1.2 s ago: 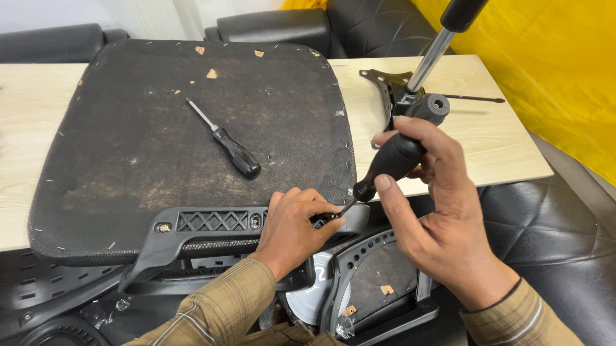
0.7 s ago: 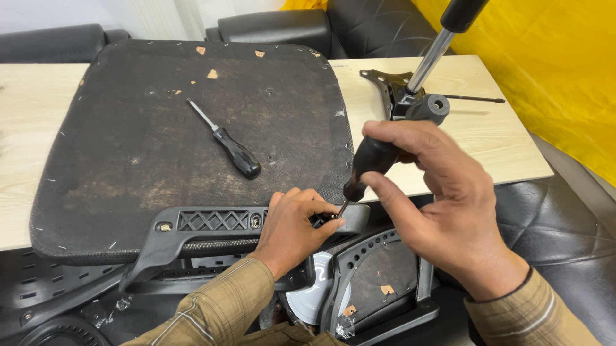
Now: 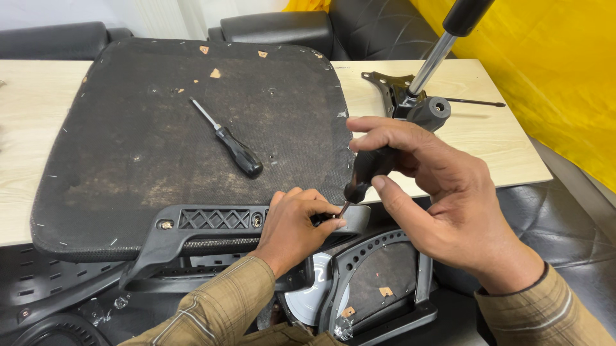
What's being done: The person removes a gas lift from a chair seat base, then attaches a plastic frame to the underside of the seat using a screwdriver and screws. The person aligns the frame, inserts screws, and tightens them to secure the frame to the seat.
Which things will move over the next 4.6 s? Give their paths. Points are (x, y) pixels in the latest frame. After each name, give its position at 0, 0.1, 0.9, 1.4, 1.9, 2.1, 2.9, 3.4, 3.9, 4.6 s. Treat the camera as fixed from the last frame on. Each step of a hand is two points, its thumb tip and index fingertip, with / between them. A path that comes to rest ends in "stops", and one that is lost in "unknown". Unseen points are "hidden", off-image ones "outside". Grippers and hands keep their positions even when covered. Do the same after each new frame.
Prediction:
black-handled screwdriver with dark shaft: (367, 170) (368, 170) (368, 172) (387, 161) (376, 171) (373, 175) (364, 161) stops
left hand: (343, 225)/(337, 219) (343, 225)/(337, 219) (344, 227)/(338, 219) (342, 225)/(338, 219) (344, 228)/(335, 222) (344, 226)/(334, 222) (342, 226)/(334, 220) (340, 222)/(335, 217) (335, 216)/(337, 215) (332, 217)/(337, 214)
right hand: (381, 183)/(361, 144) (383, 181)/(363, 141) (381, 189)/(359, 149) (376, 169)/(385, 123) (381, 179)/(365, 147) (389, 190)/(361, 163) (349, 170)/(349, 132) (368, 166)/(362, 128) (379, 157)/(364, 111) (378, 163)/(359, 120)

